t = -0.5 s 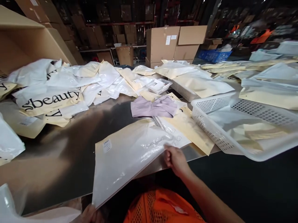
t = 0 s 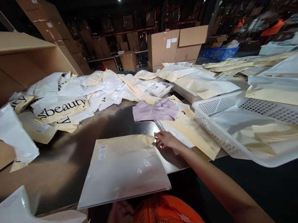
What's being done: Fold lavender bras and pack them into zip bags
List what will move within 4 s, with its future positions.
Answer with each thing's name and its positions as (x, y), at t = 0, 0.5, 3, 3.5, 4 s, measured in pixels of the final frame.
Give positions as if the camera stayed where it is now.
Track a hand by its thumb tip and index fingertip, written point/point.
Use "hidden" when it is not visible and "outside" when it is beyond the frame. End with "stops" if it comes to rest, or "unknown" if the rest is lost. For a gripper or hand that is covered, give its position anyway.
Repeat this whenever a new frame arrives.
white and cream zip bag: (125, 168) (129, 158) (252, 60) hidden hidden
right hand: (154, 131)/(156, 138) (153, 125)/(158, 130) (202, 84)/(200, 88) (147, 100)/(149, 98) (109, 112)/(102, 101)

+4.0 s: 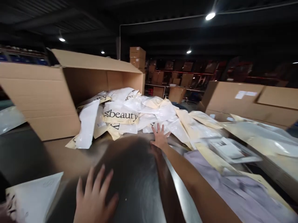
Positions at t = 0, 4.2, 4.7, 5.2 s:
white and cream zip bag: (88, 124) (101, 135) outside outside
left hand: (113, 189)/(115, 170) (84, 150)/(80, 153) outside outside
right hand: (152, 142)/(151, 127) outside outside outside

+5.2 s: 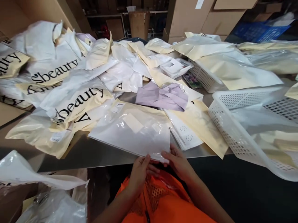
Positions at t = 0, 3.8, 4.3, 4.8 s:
white and cream zip bag: (133, 129) (147, 166) (132, 140) (110, 149)
left hand: (152, 153)/(154, 159) (121, 131)/(122, 132) (111, 119)/(114, 116) (137, 178)/(143, 157)

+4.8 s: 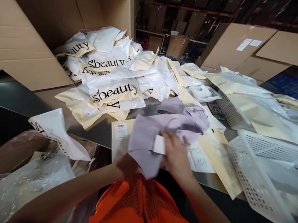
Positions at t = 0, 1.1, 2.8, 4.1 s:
white and cream zip bag: (125, 139) (142, 138) stops
lavender bra with hang tag: (161, 138) (147, 138) (144, 137) (164, 112)
left hand: (139, 177)/(151, 160) (132, 146)/(138, 145) (118, 147)/(119, 137) (113, 131)/(118, 126)
right hand: (157, 151)/(154, 137) (163, 121)/(159, 120) (148, 139)/(148, 139) (208, 136)/(206, 126)

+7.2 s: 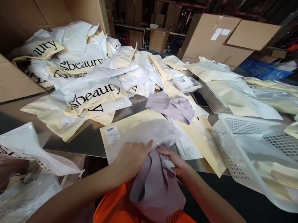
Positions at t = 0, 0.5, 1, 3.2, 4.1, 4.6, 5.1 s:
white and cream zip bag: (140, 133) (148, 133) hidden hidden hidden hidden hidden
white and cream zip bag: (95, 96) (95, 96) (95, 96) (95, 96) (122, 122) (128, 137) (122, 139)
left hand: (141, 150)/(149, 140) (128, 156)/(138, 141) (124, 160)/(118, 167) (88, 127)/(87, 133) (113, 92)/(111, 93) (160, 169)/(154, 180) (152, 156)/(150, 167)

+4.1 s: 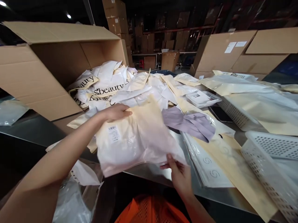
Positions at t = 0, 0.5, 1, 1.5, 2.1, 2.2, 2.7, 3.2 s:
white and cream zip bag: (137, 138) (142, 153) (136, 154) (151, 154) (163, 159) (164, 159) (163, 162) (157, 167)
lavender bra with hang tag: hidden hidden hidden hidden (165, 161) (164, 163) (154, 172) hidden
left hand: (130, 112)/(128, 112) (175, 192)/(169, 206) (166, 175)/(165, 189) unknown
right hand: (166, 154)/(168, 152) (181, 160)/(180, 169) (174, 175)/(181, 189) (182, 159)/(188, 161) (182, 167)/(190, 169) (164, 175)/(172, 163) (151, 169)/(153, 156) (166, 182)/(163, 177)

